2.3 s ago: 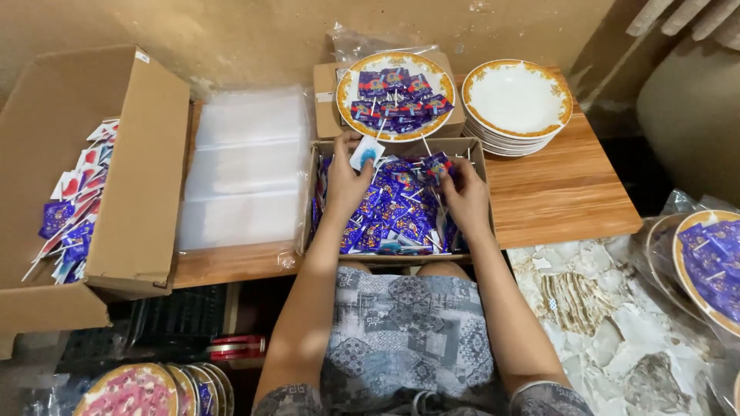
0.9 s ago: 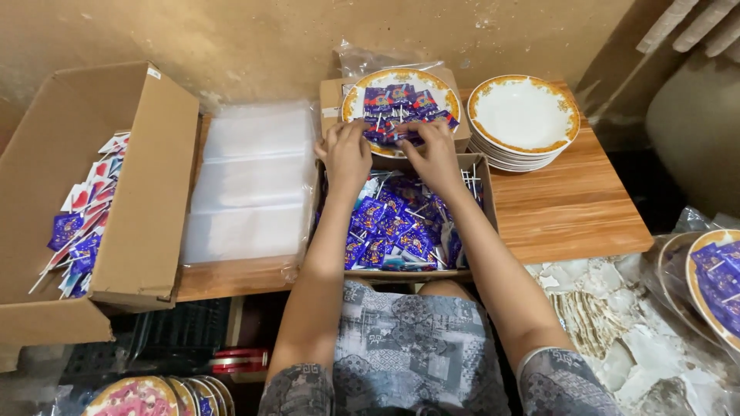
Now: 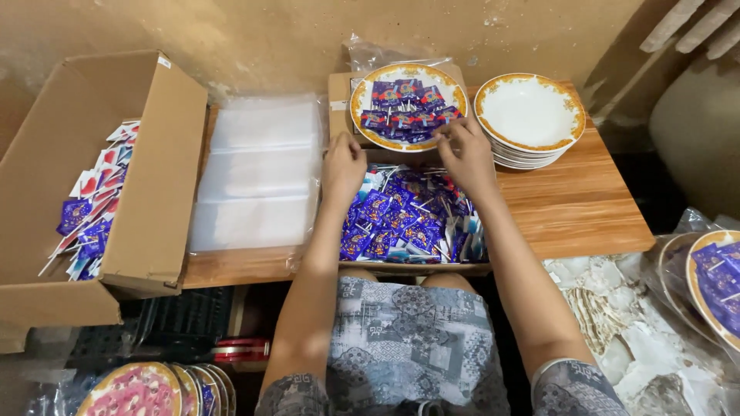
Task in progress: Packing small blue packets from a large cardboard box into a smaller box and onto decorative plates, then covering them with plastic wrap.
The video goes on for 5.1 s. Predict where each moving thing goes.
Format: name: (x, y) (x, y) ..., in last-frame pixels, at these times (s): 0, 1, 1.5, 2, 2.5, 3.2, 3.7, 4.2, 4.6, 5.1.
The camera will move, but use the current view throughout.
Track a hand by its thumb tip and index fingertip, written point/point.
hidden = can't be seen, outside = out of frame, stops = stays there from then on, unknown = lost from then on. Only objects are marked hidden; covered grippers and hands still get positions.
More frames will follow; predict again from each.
blue lollipop in purple wrapper: (370, 183) (369, 180) (369, 182) (369, 182) (372, 177) (362, 124) (381, 125) (395, 132) stops
purple wrapped lollipop: hidden hidden (425, 197) (434, 192) (441, 184) (453, 154) (428, 126) (422, 131) (416, 133) (416, 133)
left hand: (359, 153)/(355, 151) (364, 193)/(360, 187) (365, 200)/(367, 191) (360, 202)/(365, 189) (369, 186)/(366, 180) (362, 137)/(352, 122) (365, 121)/(373, 115) (383, 132)/(389, 118) (381, 135)/(384, 117) (379, 193)/(384, 195)
right hand: (434, 138)/(433, 132) (447, 197)/(449, 194) (424, 207)/(426, 184) (428, 197)/(427, 171) (442, 193)/(454, 175) (450, 165)/(456, 148) (440, 122)/(434, 116) (442, 125)/(434, 116) (447, 122)/(441, 110) (460, 210)/(456, 200)

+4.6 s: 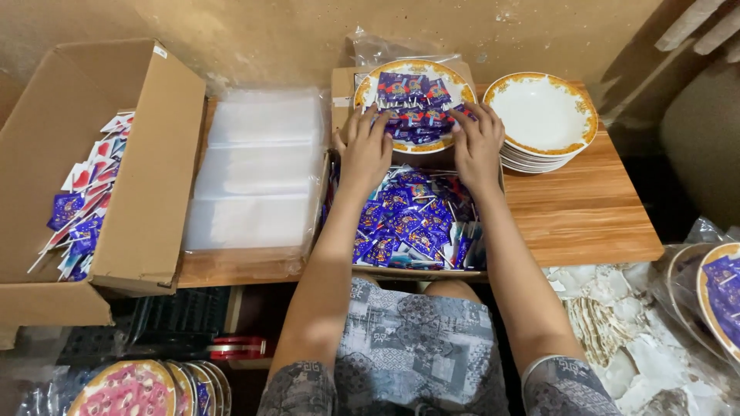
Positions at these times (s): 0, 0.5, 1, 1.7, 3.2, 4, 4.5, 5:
blue lollipop in purple wrapper: hidden hidden hidden hidden (378, 179) (388, 160) (377, 116) (384, 113)
purple wrapped lollipop: hidden hidden hidden hidden (436, 205) (450, 200) (457, 114) (437, 86)
left hand: (386, 138)/(389, 118) (382, 197)/(387, 198) (365, 201)/(376, 183) (364, 196)/(364, 187) (371, 196)/(384, 186) (376, 163)/(380, 157) (363, 121)/(367, 118) (376, 120)/(379, 115)
right hand: (456, 126)/(450, 112) (466, 217)/(462, 207) (457, 246)/(458, 235) (439, 195)/(439, 189) (425, 209)/(426, 201) (446, 211)/(445, 203) (476, 128)/(478, 124) (443, 94)/(445, 97)

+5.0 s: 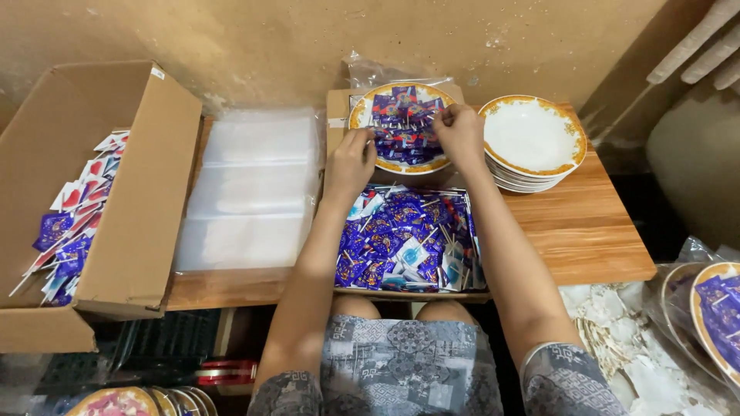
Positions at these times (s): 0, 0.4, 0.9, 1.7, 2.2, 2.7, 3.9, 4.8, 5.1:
blue lollipop in purple wrapper: (379, 136) (374, 121) (378, 126) (371, 138) (371, 138) (371, 138) hidden hidden hidden
purple wrapped lollipop: hidden hidden hidden hidden hidden (361, 200) (367, 123) (379, 124) (384, 127)
purple wrapped lollipop: hidden hidden hidden hidden hidden (430, 235) (464, 197) (446, 128) (444, 131)
left hand: (371, 144)/(374, 139) (367, 135)/(370, 134) (374, 144)/(378, 136) (346, 219)/(355, 207) (352, 218)/(355, 206) (365, 209)/(366, 196) (373, 128)/(361, 111) (394, 140)/(379, 118) (403, 146)/(394, 125)
right hand: (437, 117)/(439, 120) (424, 123)/(427, 121) (415, 132)/(413, 128) (423, 261)/(413, 243) (409, 272)/(403, 253) (425, 244)/(423, 227) (458, 198)/(462, 190) (456, 144)/(438, 124) (433, 148)/(430, 140)

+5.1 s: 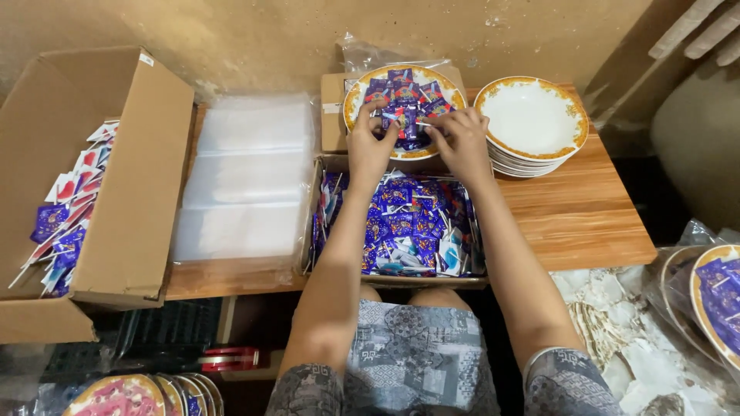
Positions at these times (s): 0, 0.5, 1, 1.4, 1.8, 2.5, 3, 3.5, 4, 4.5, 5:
purple wrapped lollipop: (439, 112) (441, 108) (431, 98) (425, 96) (425, 96) (425, 96) (425, 96) (425, 96) (425, 96) hidden hidden
blue lollipop in purple wrapper: hidden hidden hidden hidden hidden (369, 191) (372, 185) (373, 179) (344, 138) (362, 123) (364, 114)
left hand: (397, 127)/(387, 106) (377, 126)/(369, 109) (371, 128)/(368, 118) (358, 140)/(362, 132) (363, 198)/(366, 186) (370, 200)/(367, 187) (370, 197)/(373, 185) (373, 192)/(367, 173) (345, 144)/(343, 134) (358, 138)/(363, 128) (367, 136)/(368, 117)
right hand: (428, 130)/(425, 121) (462, 119)/(459, 116) (445, 107)/(444, 101) (426, 144)/(419, 139) (427, 218)/(422, 214) (416, 258)/(415, 230) (416, 253)/(419, 245) (415, 267)/(420, 247) (427, 231)/(429, 219) (414, 251)/(413, 214) (422, 237)/(420, 228)

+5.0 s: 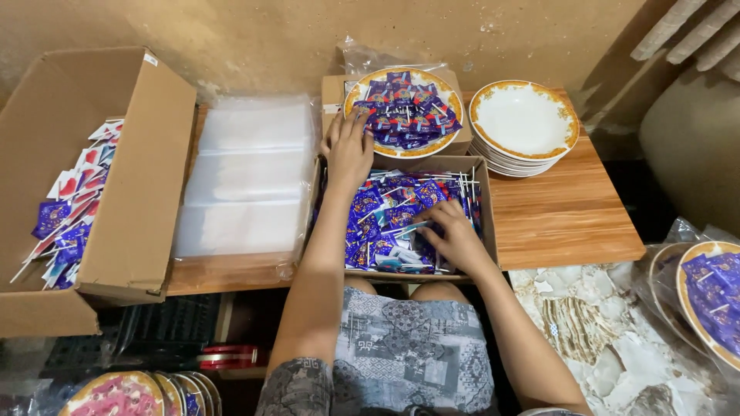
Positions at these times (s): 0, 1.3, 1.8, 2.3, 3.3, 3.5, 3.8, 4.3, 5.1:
purple wrapped lollipop: (425, 224) (425, 116) (443, 119) (447, 124) stops
left hand: (368, 134)/(369, 116) (373, 132)/(369, 116) (367, 117)/(356, 102) (369, 131)/(360, 113) (382, 218)/(386, 210) (383, 223)/(387, 206) (381, 225)/(375, 210) (383, 221)/(376, 199) (385, 219)/(376, 202)
right hand: (421, 231)/(418, 223) (412, 130)/(415, 115) (438, 145)/(450, 129) (439, 151)/(454, 136) (438, 200)/(440, 198) (440, 199)/(442, 198) (441, 208)/(444, 205) (441, 211)/(443, 208) (441, 216)/(443, 213)

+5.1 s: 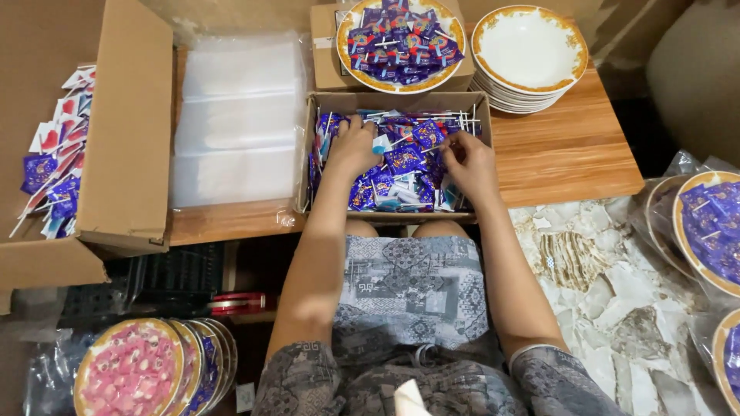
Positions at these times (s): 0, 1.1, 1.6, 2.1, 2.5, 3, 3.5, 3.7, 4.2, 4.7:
blue lollipop in purple wrapper: (380, 146) (383, 145) (383, 144) (382, 147) (382, 148) (382, 149) (391, 115) (390, 109) (383, 96) (378, 89)
blue lollipop in purple wrapper: hidden hidden hidden (454, 179) (452, 177) (443, 149) (440, 123) (442, 109) (450, 101) (450, 100)
left hand: (382, 157)/(372, 140) (383, 159)/(375, 143) (385, 159)/(373, 142) (383, 159)/(369, 140) (384, 161)/(370, 142) (381, 162)/(375, 137) (389, 129)/(393, 112) (385, 121)/(389, 105) (378, 105)/(380, 93) (373, 99)/(376, 86)
right hand: (439, 150)/(441, 147) (442, 146)/(446, 145) (445, 163)/(447, 160) (444, 187)/(444, 177) (444, 183)/(442, 174) (451, 154)/(451, 133) (430, 127)/(439, 115) (437, 114)/(444, 102) (445, 105)/(451, 96) (449, 102)/(454, 94)

